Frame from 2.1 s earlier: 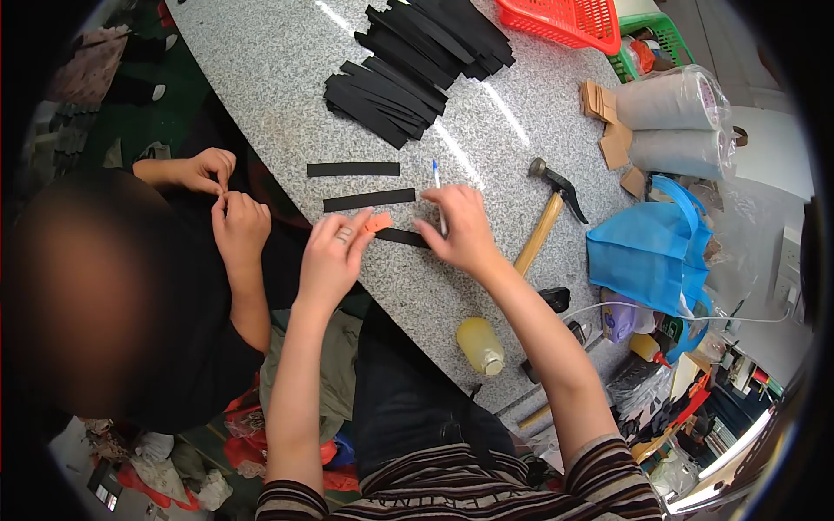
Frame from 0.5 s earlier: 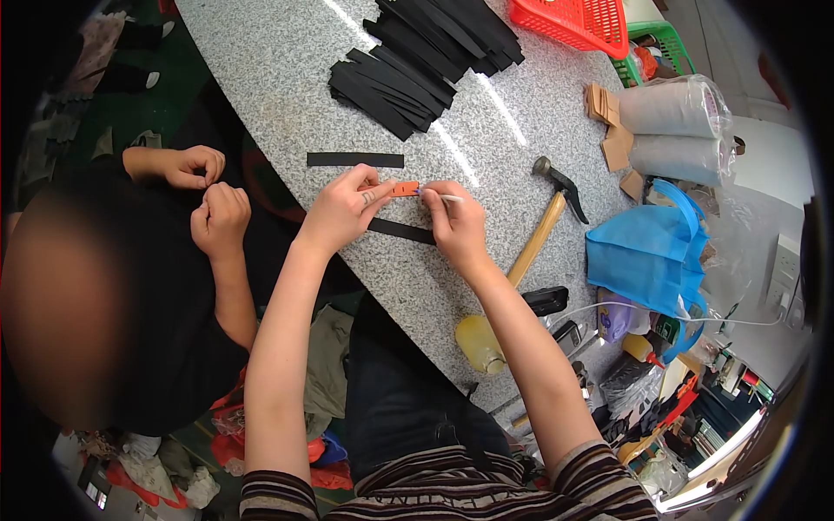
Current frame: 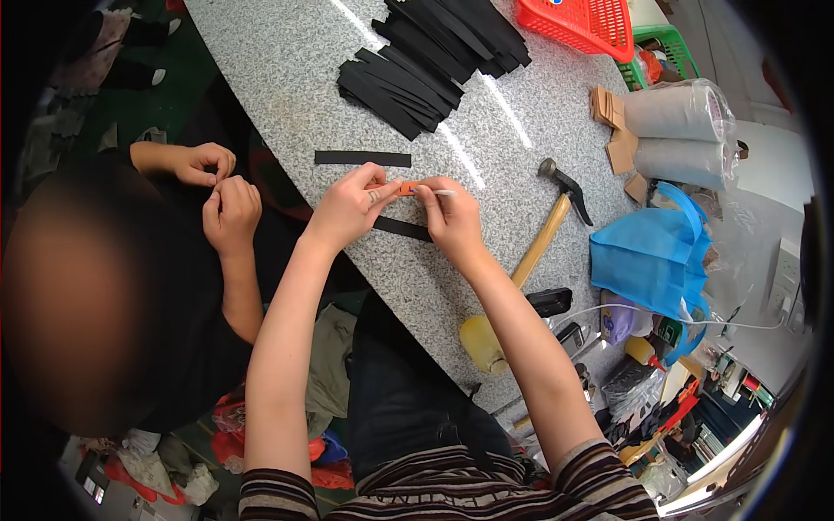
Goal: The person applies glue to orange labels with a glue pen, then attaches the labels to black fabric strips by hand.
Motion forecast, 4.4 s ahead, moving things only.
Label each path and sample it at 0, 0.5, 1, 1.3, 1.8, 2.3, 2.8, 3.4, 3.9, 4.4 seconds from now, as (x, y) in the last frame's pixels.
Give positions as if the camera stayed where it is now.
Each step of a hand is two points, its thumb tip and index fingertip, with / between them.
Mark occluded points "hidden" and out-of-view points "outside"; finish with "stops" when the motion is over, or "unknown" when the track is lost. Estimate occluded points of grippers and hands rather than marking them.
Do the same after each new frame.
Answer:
orange label strip with markings: (401, 189) (354, 139) (294, 136) stops
white pen with blue tip: (440, 193) (477, 198) (428, 173) (453, 234) (502, 251) (473, 222) (448, 209) stops
black fabric strip: (380, 190) (380, 190) (378, 183) (399, 227) (395, 248) stops
left hand: (393, 198)/(406, 183) (346, 155)/(345, 138) (347, 203)/(344, 179) (372, 271)/(375, 251) (407, 263)/(411, 224) (400, 286)/(403, 254) (368, 368)/(370, 346) (337, 426)/(333, 422) (302, 393)/(295, 384) (313, 372)/(315, 365)
right hand: (415, 191)/(414, 188) (450, 195)/(450, 187) (426, 200)/(422, 190) (452, 258)/(445, 243) (488, 256)/(487, 232) (460, 250)/(462, 223) (460, 242)/(473, 210) (512, 415)/(514, 408) (442, 456)/(448, 449) (416, 479)/(418, 472)

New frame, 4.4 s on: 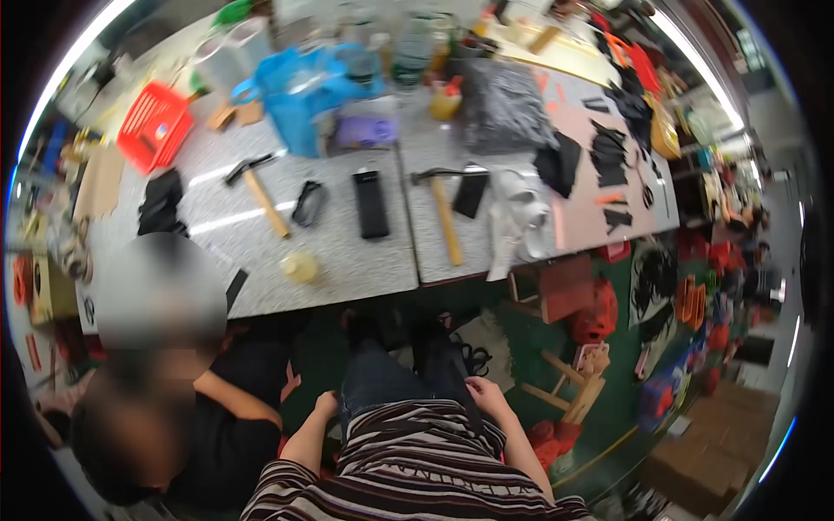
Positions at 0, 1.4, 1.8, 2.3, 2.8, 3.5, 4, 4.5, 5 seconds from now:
white pen with blue tip: hidden hidden hidden hidden hidden (411, 261) (407, 273) (401, 210) (237, 227)
gray-green pen holder cup: hidden (483, 31) (465, 48) (507, 39) (481, 206) (429, 243) stops
left hand: (338, 400)/(338, 396) (426, 352)/(423, 360) (453, 327)/(451, 334) (457, 316)/(456, 319) (481, 198)/(478, 188) (389, 285)/(387, 283) (388, 297)/(387, 296) (292, 297)/(290, 298) (224, 256)/(224, 263)
right hand: (467, 388)/(467, 381) (511, 83)/(511, 82) (469, 36)/(466, 30) (524, 64)/(516, 55) (515, 212)/(500, 204) (465, 242)/(458, 237) (457, 255)/(439, 230) (394, 223)/(389, 224) (241, 219)/(241, 223)

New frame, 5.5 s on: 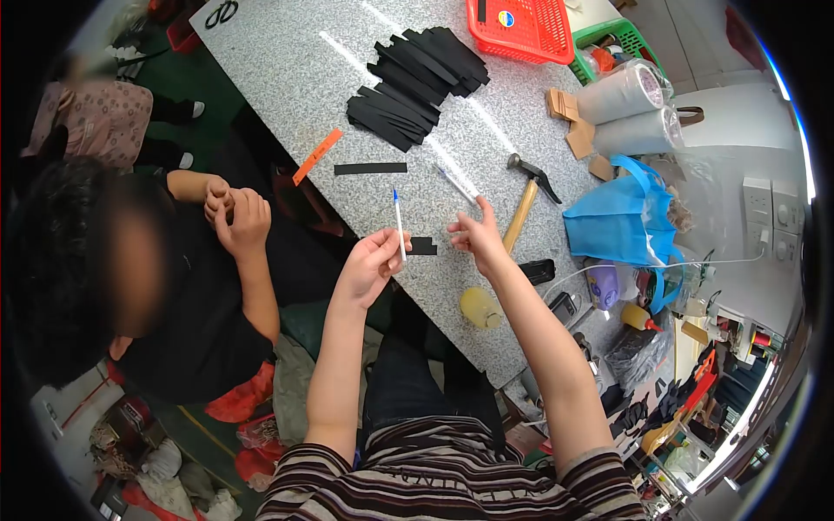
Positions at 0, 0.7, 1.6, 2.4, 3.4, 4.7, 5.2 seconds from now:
orange label strip with markings: (317, 155) (317, 155) (317, 155) (317, 155) (327, 149) (423, 227) (422, 226)
white pen with blue tip: (399, 225) (428, 324) hidden hidden hidden hidden hidden
white pen with blue tip: (456, 184) hidden (494, 150) (445, 244) (442, 228) (453, 227) (448, 235)
left hand: (396, 232)/(408, 242) (414, 338)/(415, 340) (419, 355)/(420, 345) (430, 231)/(427, 237) (330, 152)/(320, 148) (418, 233)/(424, 220) (417, 233)/(421, 222)
right hand: (461, 212)/(472, 201) (539, 311)/(535, 295) (497, 186)/(499, 175) (470, 252)/(465, 248) (429, 248)/(436, 218) (437, 226)/(437, 224) (430, 231)/(434, 227)

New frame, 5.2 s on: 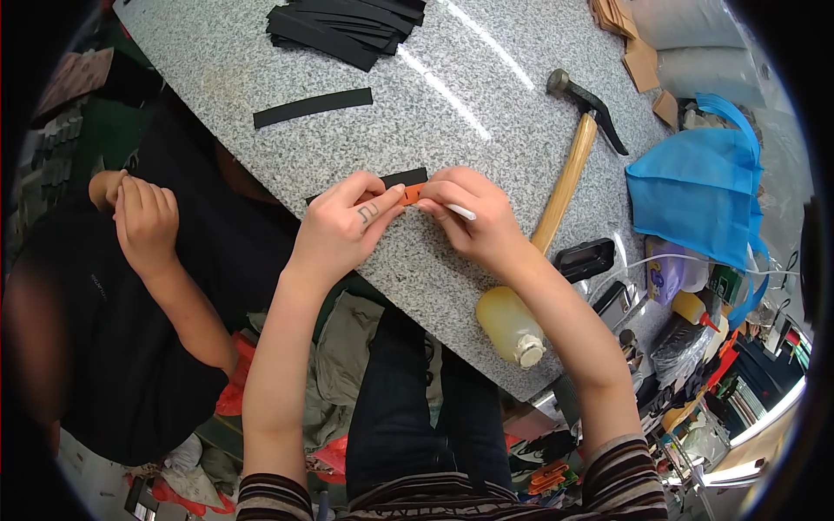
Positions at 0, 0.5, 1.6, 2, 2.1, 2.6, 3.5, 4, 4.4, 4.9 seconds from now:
orange label strip with markings: (407, 195) (409, 191) (401, 179) (391, 180) (392, 181) (290, 135) (334, 98) stops
white pen with blue tip: (455, 208) (477, 199) (445, 176) (431, 180) (430, 188) (390, 185) (436, 132) (375, 85) (378, 95) (360, 90)
black fabric strip: (396, 178) (396, 178) hidden hidden hidden (349, 193) (380, 219) stops
left hand: (398, 209)/(403, 190) (389, 201)/(390, 181) (391, 192)/(396, 172) (392, 191)/(395, 176) (393, 191)/(394, 176) (288, 159)/(280, 136) (320, 114)/(321, 90) (328, 110)/(332, 91) stops
right hand: (420, 207)/(427, 199) (430, 202)/(434, 188) (419, 175)/(421, 171) (399, 187)/(405, 181) (398, 189)/(405, 182) (410, 204)/(390, 185) (396, 119)/(385, 98) (346, 81)/(356, 87) (341, 93)/(350, 91) (326, 90)/(338, 93)

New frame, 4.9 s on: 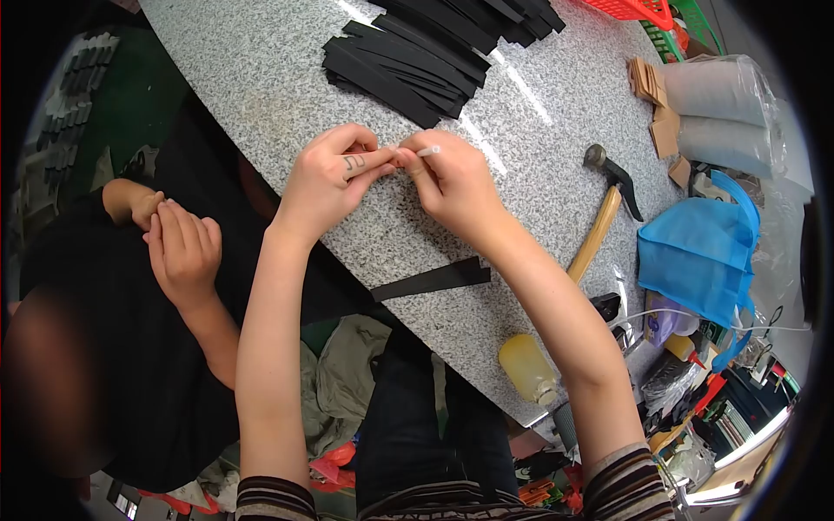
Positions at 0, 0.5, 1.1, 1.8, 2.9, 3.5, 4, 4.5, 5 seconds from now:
orange label strip with markings: (396, 159) (400, 153) (285, 112) stops
white pen with blue tip: (424, 152) (460, 153) (520, 181) (520, 181) hidden hidden hidden hidden hidden
black fabric strip: (380, 166) (380, 166) (375, 158) (449, 285) (447, 297) stops
gray-green pen holder cup: (567, 422) (567, 422) (567, 422) (567, 422) (567, 422) (578, 435) (601, 482) (640, 478) (648, 465)
left hand: (389, 168)/(398, 150) (372, 153)/(376, 136) (379, 174)/(370, 148) (442, 298)/(435, 278) (504, 466)/(514, 452) (568, 454)/(570, 440) (599, 494)/(615, 478) (638, 486)/(656, 475) (649, 472)/(664, 458)
right hand: (396, 154)/(406, 158) (443, 146)/(444, 164) (532, 229)/(545, 224) (576, 297)/(584, 279) (525, 493)/(526, 488) (510, 505)/(510, 502) (588, 512)/(598, 508) (621, 502)/(637, 497) (632, 485)/(645, 477)

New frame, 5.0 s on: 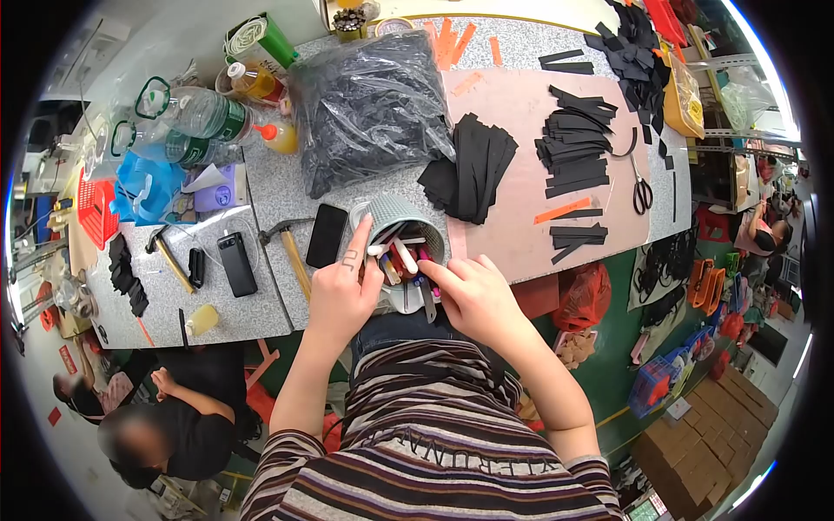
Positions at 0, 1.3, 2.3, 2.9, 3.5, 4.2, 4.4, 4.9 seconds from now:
gray-green pen holder cup: (403, 242) (300, 20) (316, 28) (316, 28) hidden hidden hidden hidden
thin clear pen refill: hidden hidden hidden (610, 190) (619, 195) (630, 202) (638, 191) (635, 191)
left hand: (371, 262)/(365, 216) (290, 24)/(293, 27) (432, 249)/(433, 231) (500, 280)/(515, 260) (487, 281)/(499, 262) (627, 168)/(630, 159) (627, 167)/(622, 161) (578, 207)/(578, 201)
right hand: (447, 289)/(424, 261) (491, 329)/(499, 297) (475, 340)/(476, 325) (609, 196)/(618, 192) (615, 203)/(619, 185) (635, 202)/(629, 202) (637, 199)/(633, 195) (634, 200)/(635, 185)

